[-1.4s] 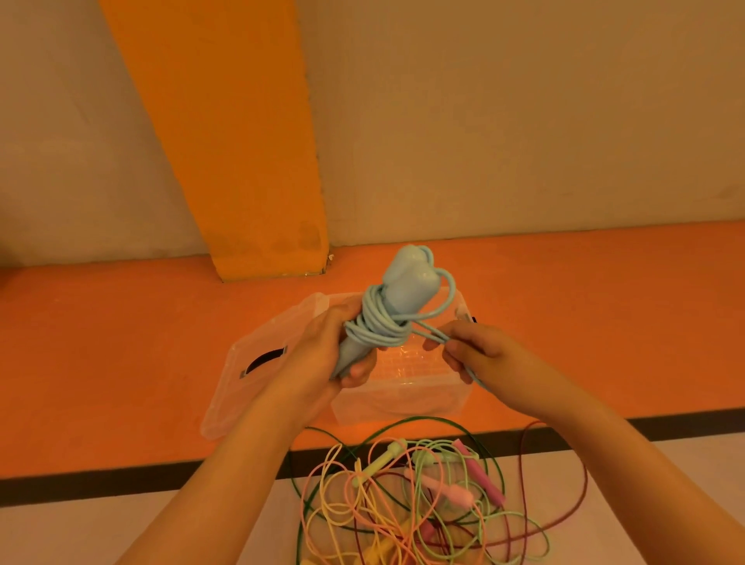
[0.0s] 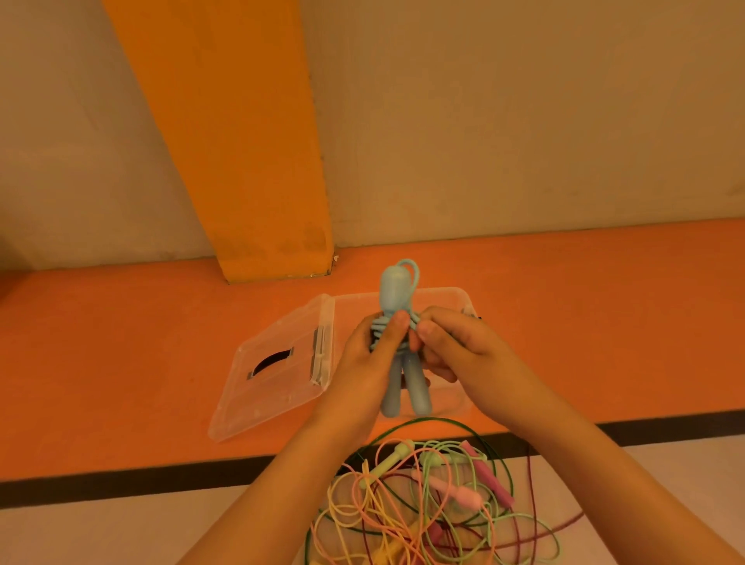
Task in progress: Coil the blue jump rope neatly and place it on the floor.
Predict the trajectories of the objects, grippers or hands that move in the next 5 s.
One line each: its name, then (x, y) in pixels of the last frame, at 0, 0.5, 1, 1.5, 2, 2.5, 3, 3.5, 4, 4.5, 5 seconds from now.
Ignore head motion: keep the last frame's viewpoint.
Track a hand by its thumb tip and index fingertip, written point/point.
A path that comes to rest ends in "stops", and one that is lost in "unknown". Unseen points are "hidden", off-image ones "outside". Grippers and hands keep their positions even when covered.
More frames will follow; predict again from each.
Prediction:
blue jump rope: (397, 334) (398, 335) (392, 334) (388, 340) (381, 343) (386, 332) (385, 336) (388, 334) (390, 342) (391, 344) (400, 344)
left hand: (404, 318)/(415, 318) (411, 327)/(416, 322) (399, 321)/(412, 316) (395, 331)/(406, 327) (389, 333)/(397, 332) (395, 325)/(411, 323) (406, 330)/(405, 329) (402, 335)/(405, 322) (404, 343)/(412, 334) (404, 343)/(410, 338) (418, 354)/(411, 342)
right hand: (419, 326)/(415, 349) (426, 323)/(426, 352) (445, 294)/(423, 320) (452, 282)/(447, 268) (457, 281)/(467, 290) (421, 313)/(427, 301) (416, 324)/(425, 317) (417, 326)/(426, 323) (402, 326)/(421, 309) (416, 320)/(412, 293) (429, 328)/(435, 299)

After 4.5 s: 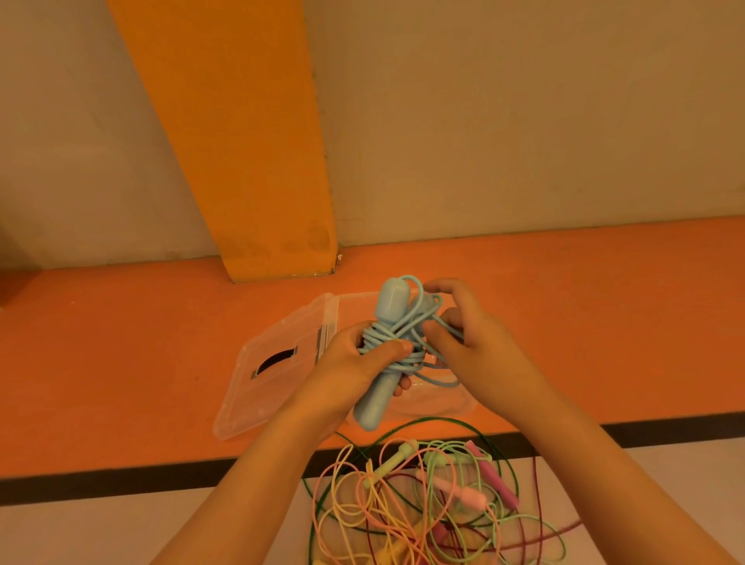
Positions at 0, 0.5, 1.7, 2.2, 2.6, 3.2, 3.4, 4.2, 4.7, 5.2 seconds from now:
blue jump rope: (395, 344) (404, 344) (405, 347) (402, 345) (405, 345) (407, 355) (414, 364) (412, 332) (401, 318) (419, 320)
left hand: (408, 343)/(414, 338) (422, 354)/(415, 342) (425, 347)/(420, 339) (426, 352)/(414, 337) (433, 357)/(416, 339) (425, 364)/(415, 352) (434, 372)/(426, 368) (418, 320)/(437, 336) (409, 303)/(427, 311) (437, 314)/(438, 299)
right hand: (420, 320)/(416, 292) (433, 328)/(439, 299) (429, 322)/(464, 311) (424, 321)/(424, 310) (430, 318)/(431, 303) (427, 309)/(435, 305) (424, 303)/(432, 310) (435, 319)/(437, 291) (443, 306)/(435, 300) (452, 307)/(449, 299)

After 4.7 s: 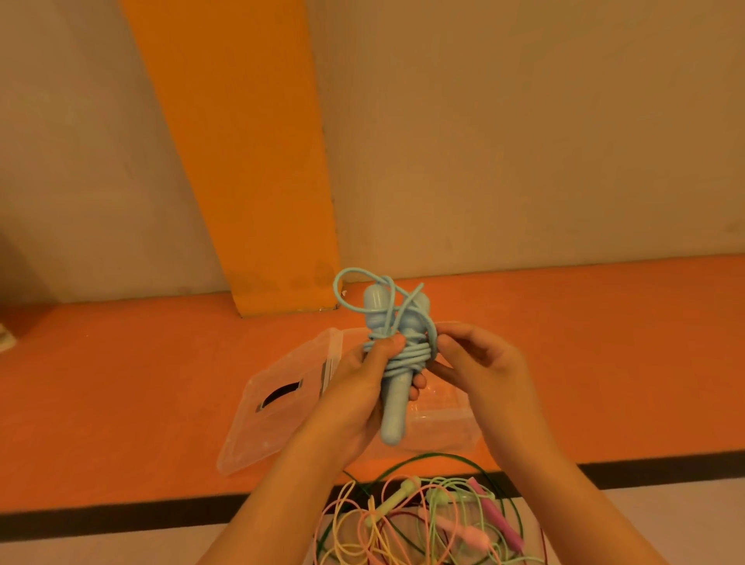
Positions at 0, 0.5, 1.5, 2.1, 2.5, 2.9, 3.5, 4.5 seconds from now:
blue jump rope: (399, 350) (415, 351) (414, 353) (427, 362) (439, 375) (443, 415) (463, 407) (433, 373)
left hand: (406, 336)/(422, 343) (430, 346)/(431, 333) (433, 356)/(421, 349) (453, 367)/(438, 347) (463, 384)/(458, 362) (463, 408)/(468, 393) (467, 382)/(483, 393) (461, 393)/(438, 347)
right hand: (436, 339)/(428, 333) (443, 340)/(440, 333) (418, 339)/(420, 277) (426, 341)/(434, 315) (434, 357)/(425, 314) (422, 385)/(421, 368) (441, 350)/(457, 352) (456, 347)/(455, 363)

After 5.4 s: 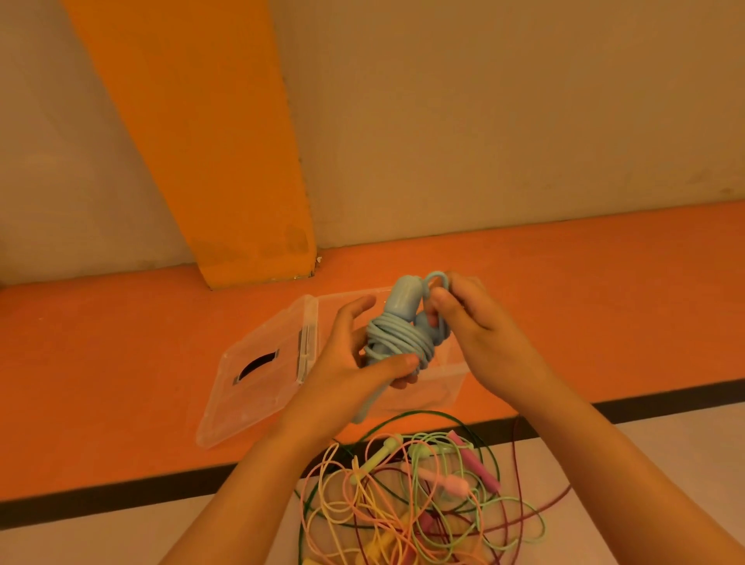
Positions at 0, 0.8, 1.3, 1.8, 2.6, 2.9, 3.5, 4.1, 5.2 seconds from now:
blue jump rope: (400, 337) (407, 341) (415, 361) (416, 371) (420, 371) (416, 376) (414, 374) (417, 364) (400, 329)
left hand: (423, 355)/(383, 296) (399, 339)/(395, 325) (410, 355)/(403, 349) (394, 361)/(409, 355) (402, 357)/(401, 366) (383, 364)/(398, 359) (392, 370)/(395, 371) (398, 353)/(404, 351) (408, 349)/(408, 327)
right hand: (430, 287)/(432, 319) (413, 301)/(415, 319) (411, 307)/(420, 296) (399, 343)/(398, 344) (400, 339)/(408, 341) (402, 343)/(411, 347) (398, 347)/(408, 349) (405, 341)/(408, 344) (409, 330)/(400, 322)

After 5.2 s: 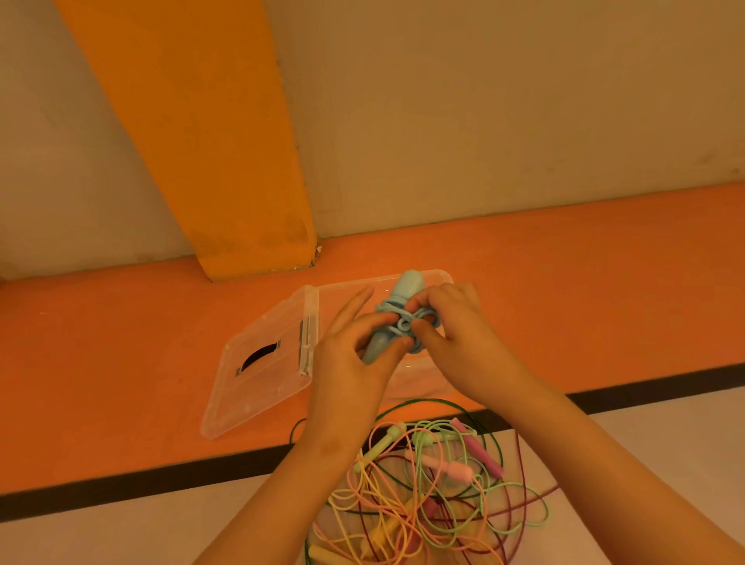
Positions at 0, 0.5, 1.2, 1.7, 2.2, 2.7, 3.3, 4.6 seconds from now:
blue jump rope: (402, 318) (386, 302) (419, 284) (420, 288) (425, 284) (395, 293) (392, 286) (328, 408)
left hand: (410, 339)/(410, 316) (395, 324)/(388, 327) (384, 298)/(399, 311) (387, 319)/(396, 326) (374, 316)/(385, 307) (373, 327)/(374, 318) (376, 328)/(392, 351) (329, 427)/(322, 411)
right hand: (411, 319)/(401, 311) (391, 320)/(388, 310) (392, 310)/(393, 287) (399, 312)/(423, 293) (408, 310)/(412, 293) (395, 326)/(402, 299) (389, 312)/(394, 306) (338, 432)/(338, 423)

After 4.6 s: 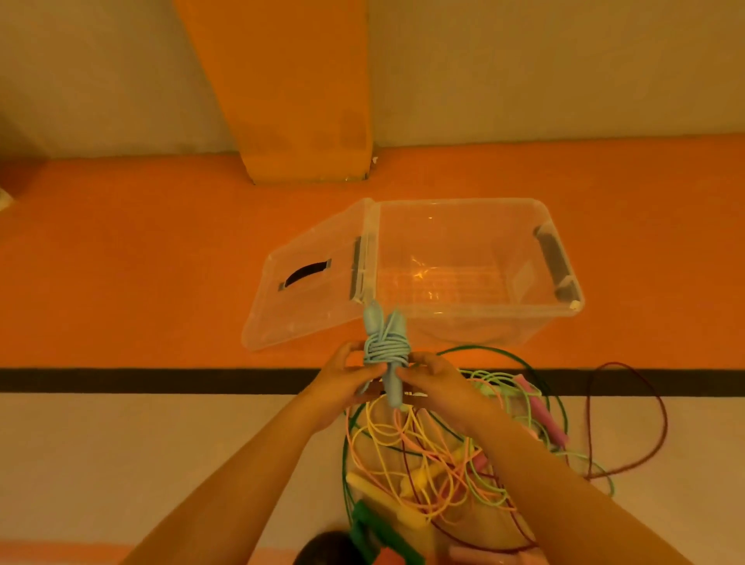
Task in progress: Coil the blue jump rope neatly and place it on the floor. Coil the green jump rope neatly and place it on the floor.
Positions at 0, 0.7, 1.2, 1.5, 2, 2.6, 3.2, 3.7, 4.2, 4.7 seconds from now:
blue jump rope: (387, 347) (385, 364) (378, 371) (386, 370) (379, 374) (386, 377) (387, 379) (382, 377) (382, 371) (393, 375)
dark green jump rope: (353, 495) (353, 495) (353, 495) (353, 495) (353, 495) (353, 495) (353, 495) (353, 495) (373, 467) (394, 458)
tangled pile of colorful jump ropes: (452, 454) (452, 454) (442, 452) (450, 464) (453, 465) (453, 469) (449, 466) (449, 466) (455, 463) (471, 454)
left hand: (388, 370)/(379, 349) (388, 385)/(380, 364) (376, 392)/(370, 373) (386, 391)/(378, 373) (369, 401)/(344, 377) (379, 410)/(374, 412) (396, 394)/(374, 378) (382, 392)/(366, 379) (380, 390)/(369, 380) (386, 400)/(370, 385)
right hand: (397, 377)/(397, 366) (394, 381)/(394, 373) (414, 410)/(408, 404) (432, 426)/(421, 417) (425, 418)/(422, 392) (409, 418)/(406, 417) (401, 402)/(408, 365) (403, 397)/(406, 367) (424, 402)/(424, 401) (460, 375)/(460, 383)

